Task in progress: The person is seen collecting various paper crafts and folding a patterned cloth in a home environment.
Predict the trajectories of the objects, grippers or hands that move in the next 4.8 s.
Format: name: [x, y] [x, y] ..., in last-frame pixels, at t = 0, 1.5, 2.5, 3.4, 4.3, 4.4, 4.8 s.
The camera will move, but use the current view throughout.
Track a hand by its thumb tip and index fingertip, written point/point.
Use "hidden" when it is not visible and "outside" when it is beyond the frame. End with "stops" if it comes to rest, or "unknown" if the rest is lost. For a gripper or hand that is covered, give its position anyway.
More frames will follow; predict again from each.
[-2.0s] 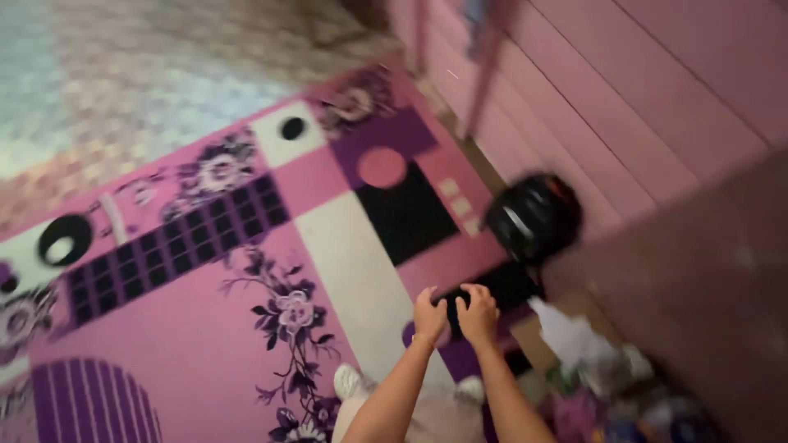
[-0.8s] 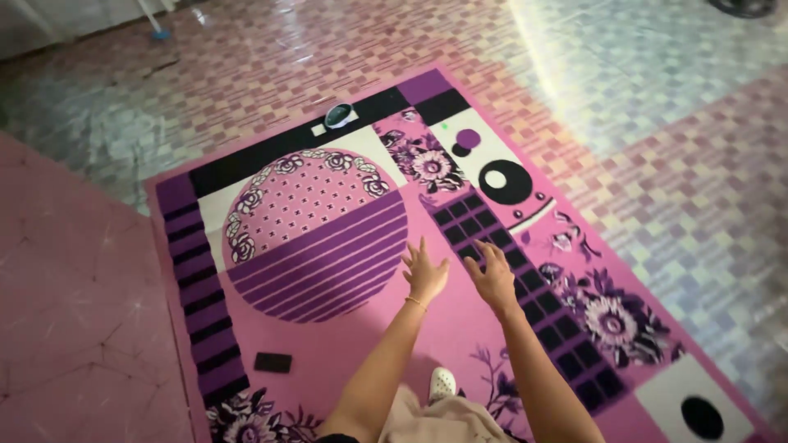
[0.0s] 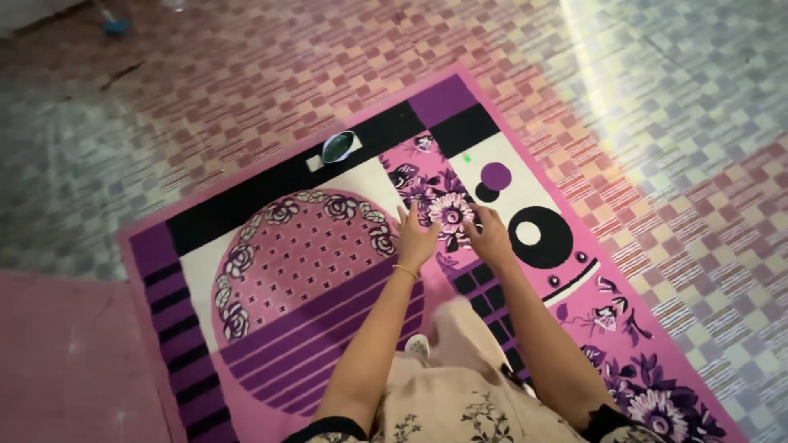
white cap: [340, 146] [340, 146] [434, 123] [694, 144] outside outside outside
small green toy: [467, 159] [454, 161] [461, 124] [718, 175] outside outside outside
left hand: [440, 224]/[413, 200] [420, 166]/[416, 159] [423, 130]/[422, 125] [694, 106]/[689, 115] outside outside outside
right hand: [465, 224]/[471, 204] [454, 165]/[453, 161] [465, 125]/[464, 123] [712, 174]/[717, 171] outside outside outside

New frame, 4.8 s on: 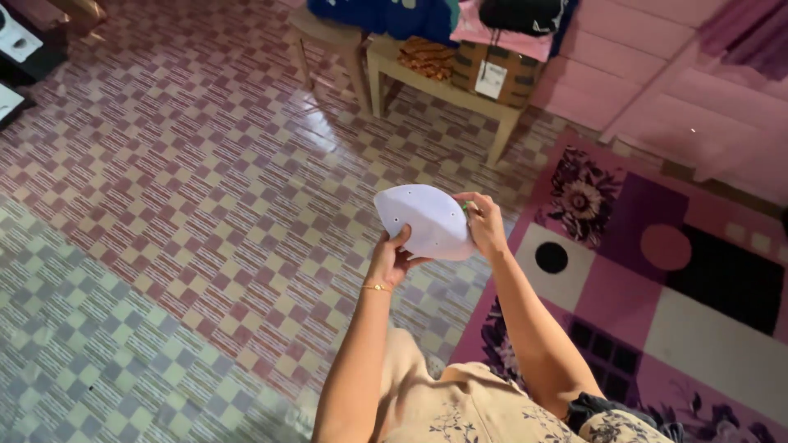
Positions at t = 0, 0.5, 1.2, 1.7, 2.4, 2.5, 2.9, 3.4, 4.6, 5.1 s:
white cap: [425, 221] [410, 97] [411, 56] [419, 76] [422, 73] [422, 73] [422, 73] hidden hidden hidden
small green toy: [469, 207] hidden hidden hidden [498, 26] [527, 40] [660, 102] outside outside outside
left hand: [406, 225]/[407, 217] [395, 86]/[396, 88] [412, 45]/[405, 50] [416, 66]/[411, 64] [478, 60]/[481, 69] [513, 64]/[515, 74] [645, 111]/[649, 117] outside outside outside
right hand: [469, 204]/[456, 197] [451, 83]/[439, 72] [430, 29]/[425, 23] [430, 59]/[427, 53] [490, 40]/[498, 43] [522, 51]/[526, 55] [663, 116]/[672, 117] outside outside outside

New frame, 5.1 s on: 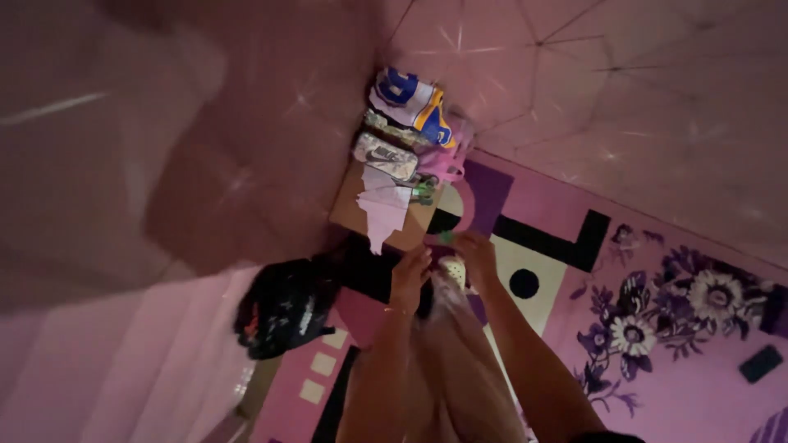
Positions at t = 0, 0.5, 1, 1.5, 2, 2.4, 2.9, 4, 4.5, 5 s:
small green toy: [446, 236] [424, 196] [432, 191] hidden hidden hidden hidden hidden hidden hidden
left hand: [422, 254]/[421, 243] [412, 216]/[411, 211] [463, 232]/[457, 227] [659, 425]/[652, 390] outside outside outside outside outside outside
right hand: [454, 238]/[455, 238] [429, 201]/[430, 200] [481, 219]/[479, 217] outside outside outside outside outside outside outside

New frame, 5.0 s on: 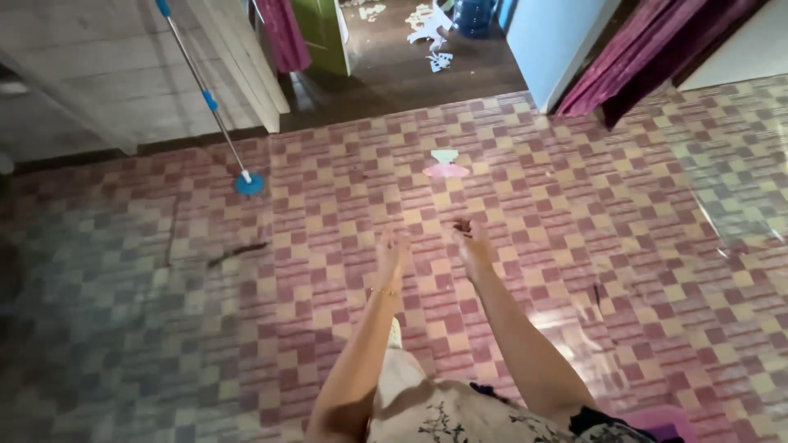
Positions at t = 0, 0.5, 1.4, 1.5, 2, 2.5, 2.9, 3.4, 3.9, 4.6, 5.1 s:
white paper craft with black squares: [440, 60] [440, 60] [440, 60] [440, 60] [440, 60] [440, 60] [438, 69] [435, 68] [460, 103] [467, 138] [468, 141]
left hand: [409, 237]/[396, 223] [400, 101]/[392, 96] outside/[431, 5] outside/[432, 3] [439, 41]/[435, 44] [430, 77]/[441, 73] [438, 72]/[445, 71] [432, 71]/[435, 67] [452, 108]/[451, 108] [460, 138]/[460, 139] [463, 139]/[462, 139]
right hand: [451, 232]/[452, 221] [436, 104]/[440, 97] [451, 19]/[457, 18] [450, 17]/[457, 18] [455, 48]/[460, 50] [451, 90]/[456, 92] [449, 92]/[453, 95] [446, 92]/[452, 94] [438, 138]/[442, 141] [436, 174]/[435, 188] [438, 161]/[437, 166]

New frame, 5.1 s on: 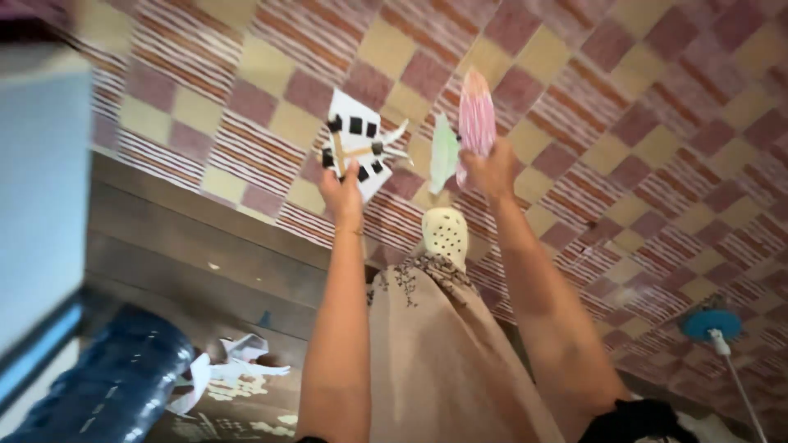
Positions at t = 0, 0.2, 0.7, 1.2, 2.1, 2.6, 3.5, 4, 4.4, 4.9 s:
white paper craft with black squares: [359, 145] [397, 144] hidden hidden hidden hidden hidden hidden hidden hidden
pink and green paper butterfly: [463, 138] [569, 159] hidden hidden hidden hidden hidden hidden hidden hidden
left hand: [356, 158]/[349, 160] [391, 168]/[383, 163] unknown
right hand: [463, 153]/[470, 145] [553, 173]/[568, 138] unknown

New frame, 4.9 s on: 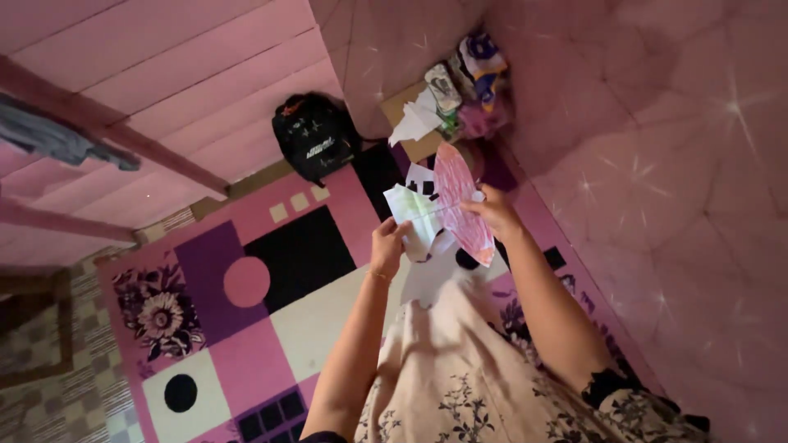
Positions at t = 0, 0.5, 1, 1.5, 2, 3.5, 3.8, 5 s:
white paper craft with black squares: [421, 183] [410, 114] [410, 120] [416, 118] hidden hidden hidden hidden
pink and green paper butterfly: [443, 210] [431, 127] [421, 121] [423, 112] [408, 75] hidden hidden hidden
left hand: [408, 223]/[411, 220] [409, 149]/[409, 147] [408, 145]/[407, 146] [408, 141]/[403, 140] [375, 135]/[368, 141] outside outside outside
right hand: [461, 204]/[460, 188] [449, 134]/[456, 111] [443, 126]/[439, 113] [443, 128]/[442, 113] [390, 106]/[374, 88] outside outside outside

